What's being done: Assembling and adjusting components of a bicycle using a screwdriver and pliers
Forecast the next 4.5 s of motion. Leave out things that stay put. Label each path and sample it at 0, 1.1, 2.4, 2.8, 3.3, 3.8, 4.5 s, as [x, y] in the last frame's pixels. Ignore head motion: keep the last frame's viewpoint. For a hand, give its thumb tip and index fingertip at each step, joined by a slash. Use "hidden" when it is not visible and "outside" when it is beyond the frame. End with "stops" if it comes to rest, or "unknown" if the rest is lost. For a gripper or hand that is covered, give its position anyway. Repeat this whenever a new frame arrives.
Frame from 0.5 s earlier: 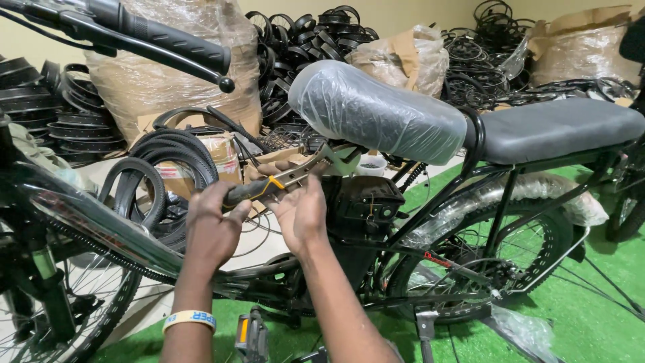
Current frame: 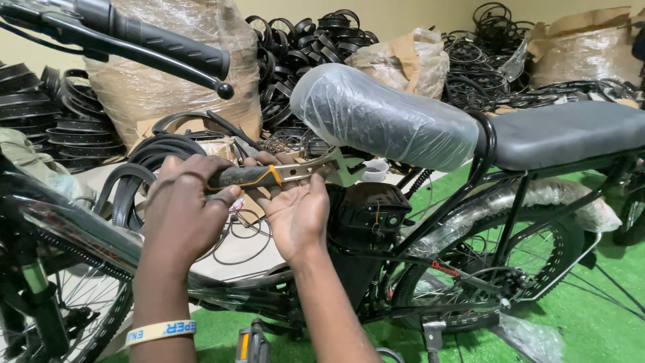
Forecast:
adjustable wrench with black and yellow handle: [283, 174] [302, 193] [316, 201] [306, 194] [296, 175] [286, 160] [291, 149]
left hand: [233, 188]/[230, 170] [274, 219]/[282, 210] [295, 234]/[296, 224] [273, 222]/[278, 211] [248, 201]/[245, 181] [240, 164]/[216, 138] [240, 153]/[219, 124]
right hand: [314, 173]/[280, 151] [315, 163]/[291, 163] [348, 174]/[312, 178] [344, 175]/[307, 174] [357, 158]/[309, 159] [340, 154]/[316, 141] [341, 149]/[317, 134]

